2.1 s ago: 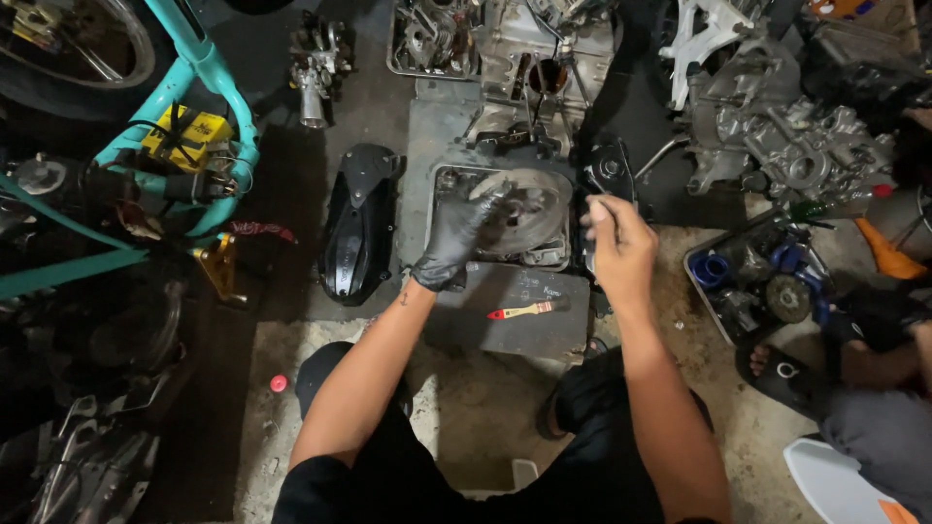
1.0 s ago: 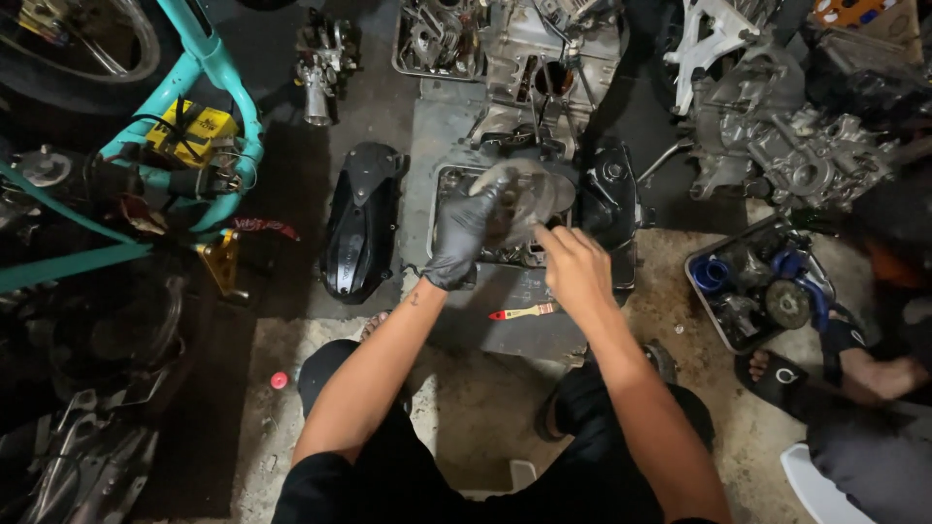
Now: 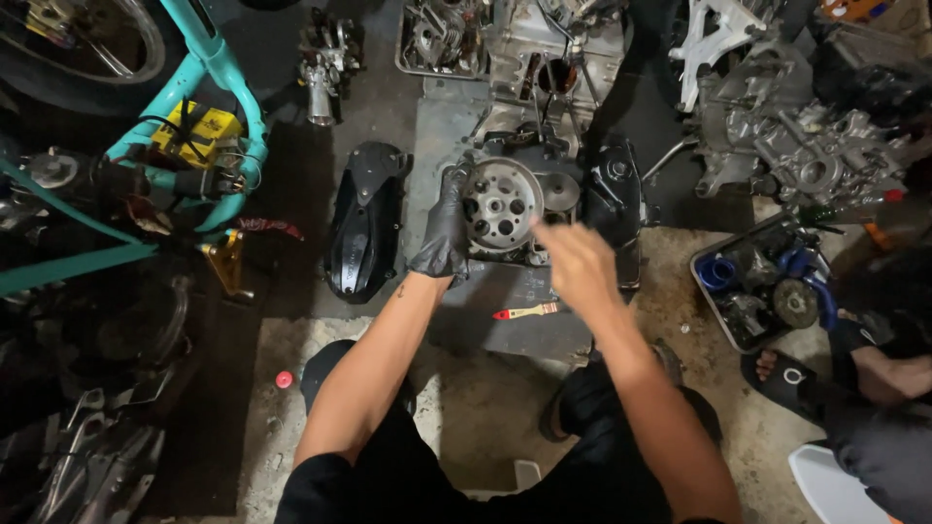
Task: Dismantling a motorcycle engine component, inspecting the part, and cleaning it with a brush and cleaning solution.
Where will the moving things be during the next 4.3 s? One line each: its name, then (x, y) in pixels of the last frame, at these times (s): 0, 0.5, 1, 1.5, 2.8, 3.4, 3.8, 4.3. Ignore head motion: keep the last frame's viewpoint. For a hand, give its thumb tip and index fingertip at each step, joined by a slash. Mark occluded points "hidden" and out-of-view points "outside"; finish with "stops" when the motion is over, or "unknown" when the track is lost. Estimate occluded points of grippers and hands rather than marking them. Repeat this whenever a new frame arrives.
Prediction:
round metal clutch bell with holes: (499, 205) (495, 203) (500, 204) (533, 232) (509, 214) (506, 213) (510, 215) (514, 223)
small gray piece of sandpaper: hidden hidden hidden (565, 198) (591, 211) (580, 215) (583, 214) (549, 230)
left hand: (472, 165)/(466, 177) (469, 161)/(473, 183) (479, 156)/(482, 185) (523, 171)/(519, 201) (501, 185)/(486, 176) (501, 201)/(489, 195) (497, 208)/(489, 206) (496, 216)/(492, 222)
right hand: (554, 241)/(533, 234) (544, 248)/(521, 236) (576, 227)/(561, 216) (566, 216)/(561, 202) (591, 215)/(589, 214) (584, 219)/(578, 214) (588, 218)/(580, 210) (555, 241)/(549, 235)

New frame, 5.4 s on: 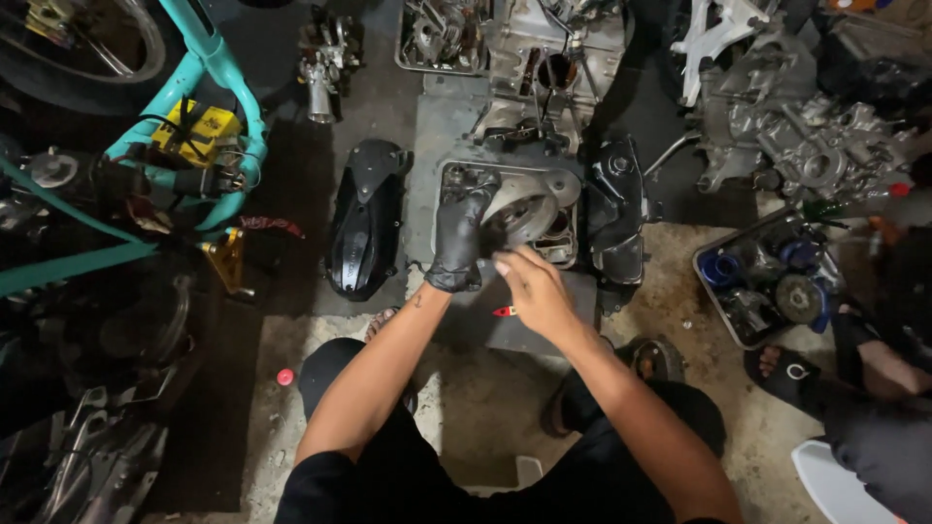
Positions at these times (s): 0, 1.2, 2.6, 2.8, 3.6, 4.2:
small gray piece of sandpaper: (498, 256) (500, 250) (507, 242) (544, 225) (530, 238) hidden
left hand: (498, 210)/(496, 197) (489, 192)/(499, 189) (484, 185)/(496, 182) (477, 165)/(493, 160) (482, 171)/(489, 158) (510, 203)/(491, 170)
right hand: (501, 266)/(493, 261) (504, 257)/(492, 252) (515, 247)/(507, 245) (551, 232)/(539, 226) (529, 251)/(524, 242) (546, 264)/(530, 221)

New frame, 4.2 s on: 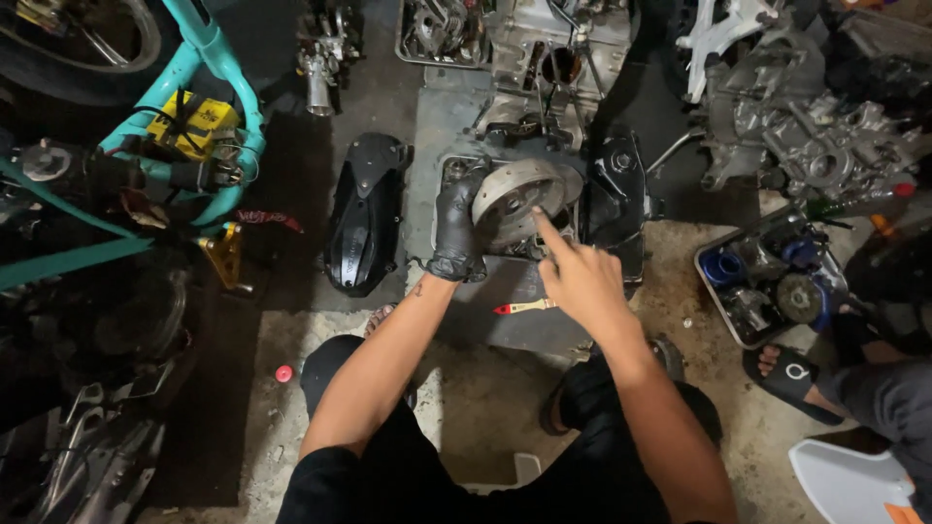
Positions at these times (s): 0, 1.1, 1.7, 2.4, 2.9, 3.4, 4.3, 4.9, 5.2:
round metal clutch bell with holes: (518, 201) (513, 204) (520, 207) (520, 208) (524, 210) (526, 211) (510, 215) (524, 266) (520, 273)
small gray piece of sandpaper: hidden (542, 225) (521, 234) (497, 249) (492, 246) (495, 250) (545, 316) (545, 325) (545, 325)
left hand: (512, 201)/(493, 167) (488, 190)/(498, 182) (490, 189)/(500, 190) (484, 191)/(498, 192) (488, 190)/(505, 185) (500, 192)/(498, 177) (469, 191)/(470, 195) (463, 238)/(468, 244) (454, 254)/(462, 259)
right hand: (548, 265)/(532, 220) (545, 234)/(539, 228) (528, 250)/(511, 242) (506, 256)/(489, 248) (500, 256)/(487, 240) (503, 259)/(490, 244) (541, 325)/(546, 312) (555, 265)/(551, 292) (614, 248)/(568, 239)

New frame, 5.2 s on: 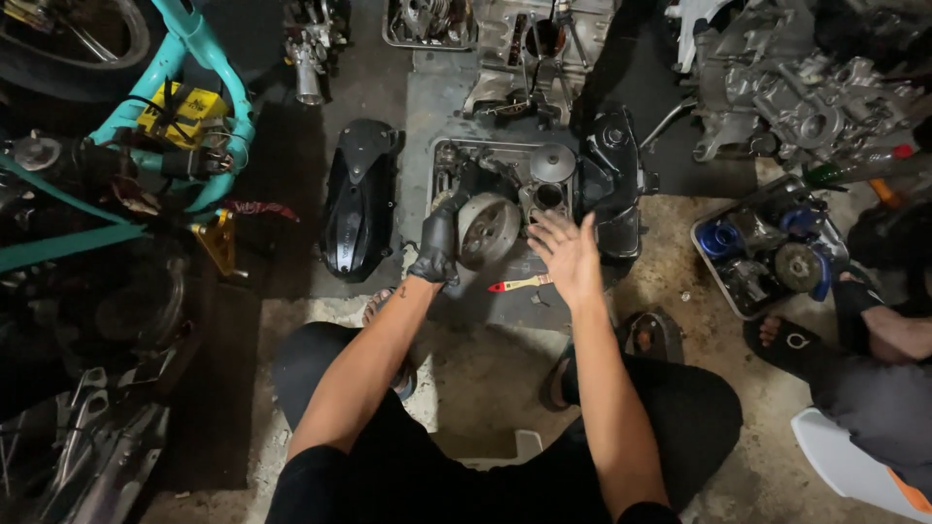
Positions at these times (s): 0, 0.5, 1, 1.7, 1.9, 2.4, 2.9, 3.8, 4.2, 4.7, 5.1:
round metal clutch bell with holes: (488, 231) (475, 240) (435, 235) (452, 266) (468, 264) (452, 264) (452, 264) (452, 264) (468, 264) (473, 262) (479, 262)
plastic bottle with red cap: (242, 320) (242, 320) (242, 320) (242, 320) (242, 320) (291, 316) (270, 328) (516, 222) (569, 194) stops
left hand: (440, 231)/(448, 237) (426, 251)/(440, 254) (433, 200)/(438, 217) (295, 152)/(366, 156) (298, 205)/(311, 189) (313, 308)/(296, 310) (300, 323)/(277, 326) (517, 201)/(510, 181) (457, 258)/(445, 258) (456, 265)/(445, 262) (462, 242)/(450, 257)
right hand: (594, 215)/(549, 209) (512, 235)/(521, 228) (503, 238)/(508, 237) (504, 263)/(514, 261) (521, 264)/(527, 264) (537, 263)/(544, 261) (506, 249)/(517, 255) (515, 258)/(540, 202) (549, 233)/(585, 187) (546, 230)/(577, 184) (546, 233)/(573, 191)

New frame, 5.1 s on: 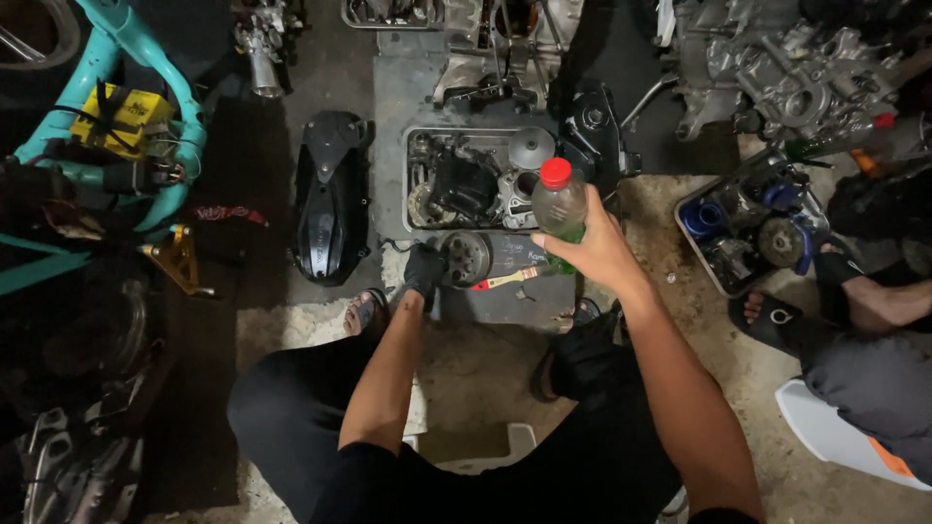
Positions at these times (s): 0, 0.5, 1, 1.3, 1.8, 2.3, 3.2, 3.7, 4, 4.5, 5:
round metal clutch bell with holes: (465, 259) (472, 257) (452, 184) (449, 183) (453, 182) (464, 179) (455, 179) (445, 173) (443, 180) stops
plastic bottle with red cap: (559, 213) (560, 219) (550, 244) (521, 257) (506, 256) (507, 264) (490, 251) (509, 239) (461, 314) (437, 367) (448, 369)
left hand: (445, 241)/(434, 256) (463, 243)/(447, 234) (444, 183)/(432, 149) (431, 179)/(426, 136) (443, 181)/(440, 153) (455, 195)/(442, 167) (452, 166)/(453, 144) (437, 162)/(433, 139) (435, 164)/(427, 143) (429, 167)/(424, 147) (443, 157)/(436, 149)
right hand: (534, 243)/(560, 195) (538, 247)/(561, 198) (526, 260)/(547, 209) (494, 266)/(514, 217) (487, 266)/(513, 221) (488, 274)/(520, 224) (476, 252)/(526, 202) (498, 256)/(539, 210) (458, 343)/(478, 295) (447, 325)/(443, 332) (489, 355)/(479, 330)

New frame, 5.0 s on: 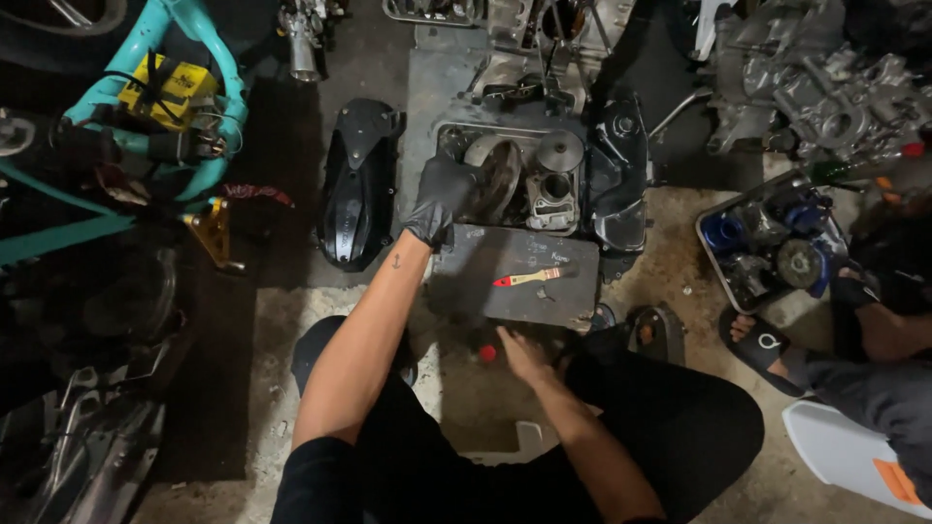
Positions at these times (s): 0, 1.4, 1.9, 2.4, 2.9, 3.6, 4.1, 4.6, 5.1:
round metal clutch bell with holes: (494, 176) (505, 171) (511, 172) (515, 170) (516, 169) (511, 163) (516, 177) (522, 183) (524, 178)
small brush with red-tipped handle: (530, 277) (613, 184) (552, 199) (561, 202) (551, 206) (548, 212) (549, 203) stops
left hand: (491, 150)/(483, 142) (512, 158)/(494, 159) (495, 186)/(492, 152) (489, 189)/(492, 173) (503, 169)/(506, 145) (488, 187)/(488, 169) (491, 184)/(488, 171) (504, 188)/(498, 160) (512, 171)/(508, 162)
right hand: (507, 351)/(499, 326) (596, 189)/(598, 174) (534, 209)/(530, 198) (541, 204)/(539, 196) (538, 213)/(539, 199) (540, 215)/(539, 202) (544, 205)/(537, 195) stops

